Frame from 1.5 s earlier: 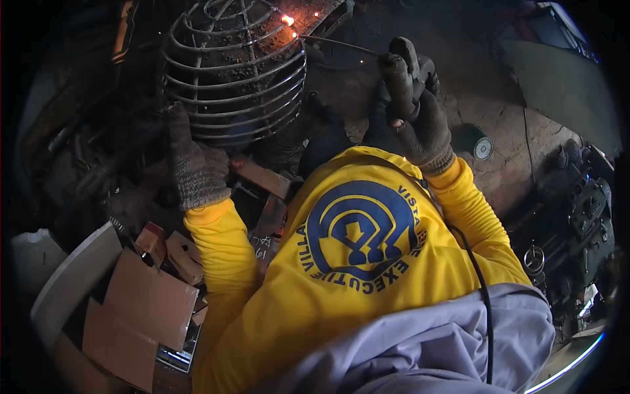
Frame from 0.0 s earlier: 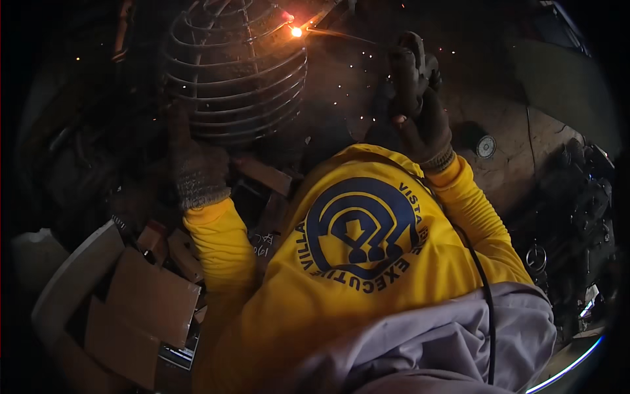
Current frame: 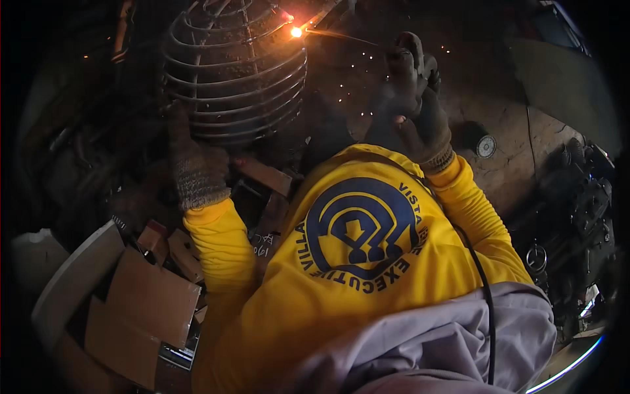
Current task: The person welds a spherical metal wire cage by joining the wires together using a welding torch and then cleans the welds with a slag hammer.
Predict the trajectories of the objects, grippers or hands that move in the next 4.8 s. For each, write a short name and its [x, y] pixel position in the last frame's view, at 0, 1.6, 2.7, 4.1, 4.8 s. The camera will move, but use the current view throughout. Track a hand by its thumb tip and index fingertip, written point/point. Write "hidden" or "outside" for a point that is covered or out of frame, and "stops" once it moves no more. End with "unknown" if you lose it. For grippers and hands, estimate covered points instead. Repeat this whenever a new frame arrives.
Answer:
spherical metal wire cage: [235, 67] [236, 71] [229, 68] [217, 56] [221, 56]
welding torch (electrode holder with rod): [406, 73] [409, 84] [398, 78] [376, 58] [374, 54]
left hand: [175, 107]/[181, 93] [166, 113]/[177, 87] [157, 109]/[171, 90] [166, 100]/[175, 86] [172, 99]/[181, 86]
right hand: [395, 117]/[404, 83] [403, 124]/[412, 87] [384, 117]/[387, 83] [369, 110]/[379, 74] [368, 106]/[382, 66]

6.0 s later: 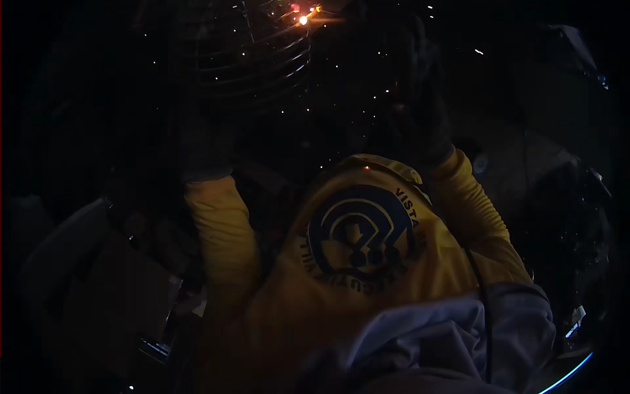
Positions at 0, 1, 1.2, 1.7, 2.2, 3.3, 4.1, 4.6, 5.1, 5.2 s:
welding torch (electrode holder with rod): [411, 61] [379, 56] [378, 55] [399, 61] [382, 61] [397, 61] [373, 64] [379, 60] [401, 62] [394, 64]
left hand: [182, 89]/[192, 75] [183, 90]/[190, 79] [181, 88]/[189, 77] [178, 83]/[186, 68] [176, 83]/[178, 75] [183, 81]/[185, 58] [178, 84]/[183, 71] unknown
right hand: [395, 102]/[402, 66] [376, 103]/[381, 59] [383, 99]/[380, 74] [395, 108]/[400, 65] [373, 109]/[386, 73] [384, 105]/[390, 71] [369, 112]/[381, 74] [373, 98]/[381, 68] [393, 108]/[407, 69] [392, 109]/[401, 72]

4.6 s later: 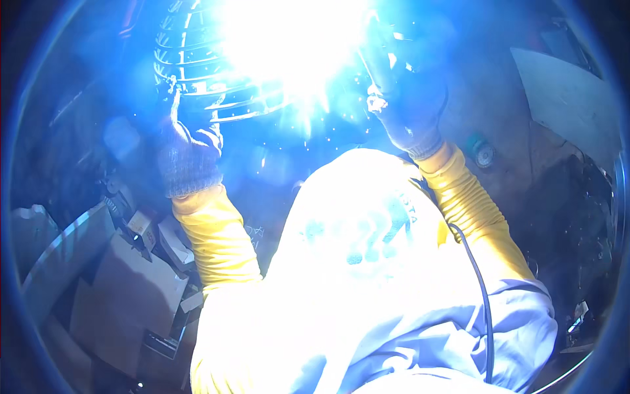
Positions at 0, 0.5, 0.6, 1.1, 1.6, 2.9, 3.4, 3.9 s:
spherical metal wire cage: [230, 54] [231, 52] [231, 52] [239, 47] [243, 47] stops
welding torch (electrode holder with rod): [380, 54] [403, 55] [397, 58] [392, 59] [390, 57] [404, 59] [392, 56] [388, 57]
right hand: [375, 94]/[383, 63] [396, 104]/[410, 63] [395, 105]/[404, 66] [391, 112]/[401, 73] [390, 111]/[401, 74] [403, 110]/[408, 70] [394, 109]/[401, 70] [392, 108]/[401, 74]

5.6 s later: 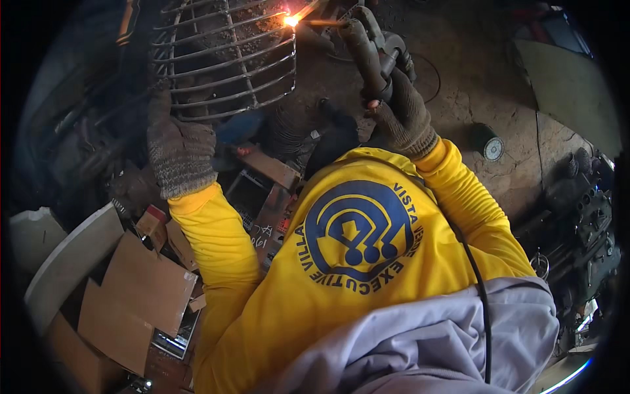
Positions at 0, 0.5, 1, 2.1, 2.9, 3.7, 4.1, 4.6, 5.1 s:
spherical metal wire cage: [223, 55] [222, 56] [221, 56] [221, 57] [223, 56] [223, 53] [225, 38] [230, 34] [231, 37]
welding torch (electrode holder with rod): [367, 52] [358, 56] [356, 54] [364, 54] [358, 52] [382, 48] [392, 37] [376, 23] [355, 23]
left hand: [162, 88]/[174, 76] [154, 90]/[166, 78] [144, 100]/[152, 82] [155, 87]/[168, 76] [157, 88]/[167, 76] [168, 91]/[173, 80] [168, 87]/[183, 76] [184, 88]/[195, 79] [185, 96]/[201, 83]
right hand: [371, 103]/[378, 67] [365, 105]/[371, 70] [360, 102]/[351, 69] [365, 105]/[368, 71] [360, 103]/[355, 62] [380, 100]/[384, 71] [397, 97]/[394, 65] [384, 81]/[387, 46] [368, 80]/[378, 40]

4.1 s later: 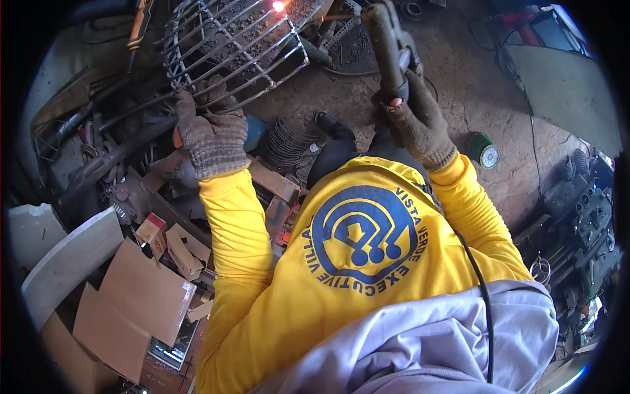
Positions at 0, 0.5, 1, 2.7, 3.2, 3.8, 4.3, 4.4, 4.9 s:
welding torch (electrode holder with rod): [388, 47] [373, 34] [354, 35] [366, 37] [348, 36] [349, 40] [362, 38] [364, 38] [350, 42]
left hand: [178, 91]/[192, 81] [193, 93]/[203, 85] [193, 101]/[208, 89] [196, 98]/[209, 90] [194, 95]/[205, 86] [198, 93]/[206, 90] [197, 94]/[205, 87] [199, 90]/[207, 81] [189, 92]/[202, 80]
right hand: [393, 103]/[390, 73] [381, 88]/[384, 57] [366, 88]/[375, 51] [375, 90]/[381, 52] [361, 86]/[370, 52] [363, 83]/[362, 49] [363, 82]/[361, 54] [369, 82]/[366, 53] [364, 91]/[366, 57]

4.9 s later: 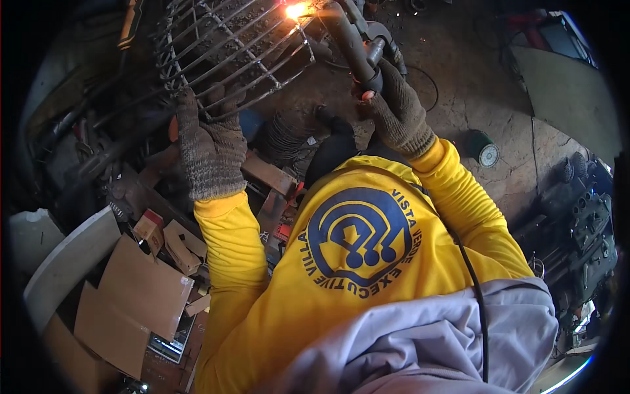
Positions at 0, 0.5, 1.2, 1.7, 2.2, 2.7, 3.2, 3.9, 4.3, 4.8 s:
welding torch (electrode holder with rod): [351, 42] [353, 41] [360, 41] [366, 41] [362, 45] [355, 48] [356, 48] [355, 52] [357, 51] [360, 49]
left hand: [181, 97]/[195, 83] [180, 99]/[191, 86] [181, 99]/[191, 89] [188, 97]/[196, 87] [183, 94]/[193, 83] [185, 95]/[199, 89] [187, 97]/[201, 89] [205, 93]/[220, 84] [192, 105]/[203, 92] [188, 100]/[197, 89]
right hand: [366, 96]/[368, 59] [364, 95]/[369, 58] [360, 92]/[363, 62] [370, 90]/[375, 58] [372, 99]/[376, 66] [370, 101]/[373, 66] [371, 100]/[375, 66] [367, 95]/[359, 68] [369, 95]/[368, 73] [378, 97]/[380, 62]

